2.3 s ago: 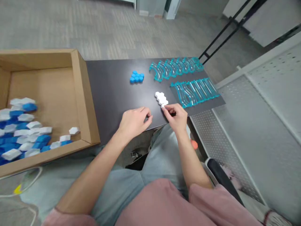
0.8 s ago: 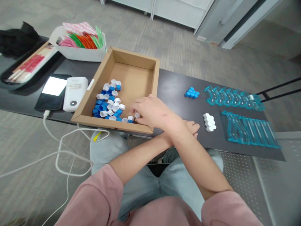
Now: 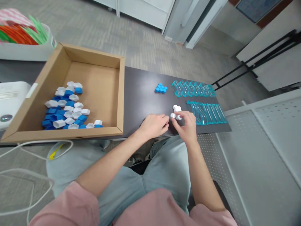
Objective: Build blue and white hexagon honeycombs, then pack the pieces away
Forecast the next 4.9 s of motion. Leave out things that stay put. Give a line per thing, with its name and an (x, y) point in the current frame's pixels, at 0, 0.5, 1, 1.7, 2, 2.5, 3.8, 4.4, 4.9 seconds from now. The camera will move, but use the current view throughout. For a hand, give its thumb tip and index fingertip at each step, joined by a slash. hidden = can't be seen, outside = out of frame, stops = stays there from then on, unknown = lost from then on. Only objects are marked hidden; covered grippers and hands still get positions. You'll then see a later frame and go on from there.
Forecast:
right hand: (172, 118)/(174, 113) (172, 120)/(173, 117) (173, 118)/(175, 116) (173, 118)/(174, 115) (174, 118)/(175, 114) (175, 118)/(178, 114) (174, 118)/(181, 113) (175, 117)/(177, 114) (177, 120)/(181, 113)

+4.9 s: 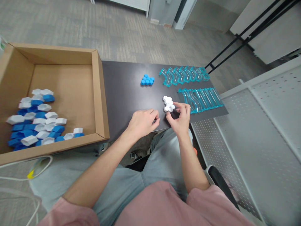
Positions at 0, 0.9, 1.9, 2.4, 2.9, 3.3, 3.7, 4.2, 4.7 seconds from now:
white hexagon piece: (78, 131) (78, 131) (78, 131) (77, 130) (114, 97) (165, 104) (157, 103) (160, 105) (162, 104)
right hand: (169, 113)/(172, 104) (170, 112)/(173, 105) (150, 109)/(149, 105) (84, 126)/(77, 132) (111, 102)/(114, 96) (164, 108)/(164, 101) (159, 109)/(159, 102) (158, 107)/(159, 102) (161, 106)/(162, 102)

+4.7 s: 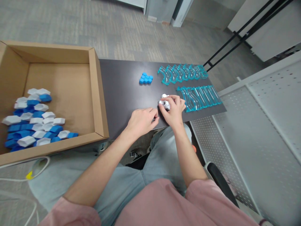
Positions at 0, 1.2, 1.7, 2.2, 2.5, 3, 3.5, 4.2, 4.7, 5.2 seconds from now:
white hexagon piece: (59, 121) (59, 121) (59, 121) (59, 121) (59, 121) (56, 126) (102, 83) (155, 93) (157, 96) (160, 98)
right hand: (160, 104)/(161, 101) (163, 103)/(164, 101) (180, 102)/(179, 99) (68, 123)/(63, 123) (59, 120)/(55, 120) (58, 124)/(53, 126) (98, 87)/(99, 79) (153, 92)/(153, 90) (155, 93)/(156, 94) (157, 96)/(158, 97)

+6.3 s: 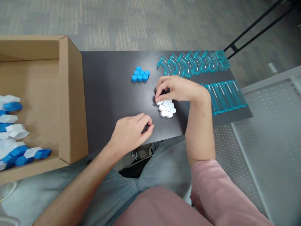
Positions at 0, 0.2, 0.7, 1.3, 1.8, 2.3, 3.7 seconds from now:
right hand: (155, 102)/(156, 100) (155, 103)/(156, 100) (155, 102)/(156, 101) (155, 101)/(156, 100) (155, 102)/(157, 98) (154, 100)/(156, 98) (156, 96)/(161, 94)

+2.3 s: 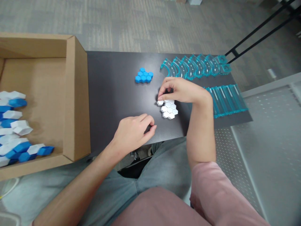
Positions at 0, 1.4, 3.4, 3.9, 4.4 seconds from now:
white hexagon piece: (36, 149) (36, 149) (36, 149) (35, 149) (59, 122)
left hand: (153, 125)/(149, 127) (153, 125)/(150, 127) (153, 124)/(151, 123) (159, 128)/(161, 131) (160, 130)/(157, 121)
right hand: (157, 101)/(159, 99) (159, 97)/(163, 96) (75, 105)/(87, 103) (39, 148)/(38, 149) (59, 125)/(59, 122)

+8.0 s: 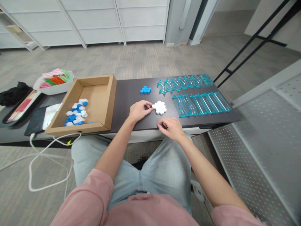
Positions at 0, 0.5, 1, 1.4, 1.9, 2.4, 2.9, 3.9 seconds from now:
white hexagon piece: (84, 115) (84, 115) (83, 113) (83, 111) (94, 98) (136, 107) (144, 112) (153, 110)
left hand: (151, 109)/(152, 106) (152, 109)/(151, 105) (96, 101)/(95, 98) (85, 115)/(84, 113) (95, 99)/(99, 96) (137, 109)/(140, 106) (146, 116)/(145, 111) (151, 113)/(151, 110)

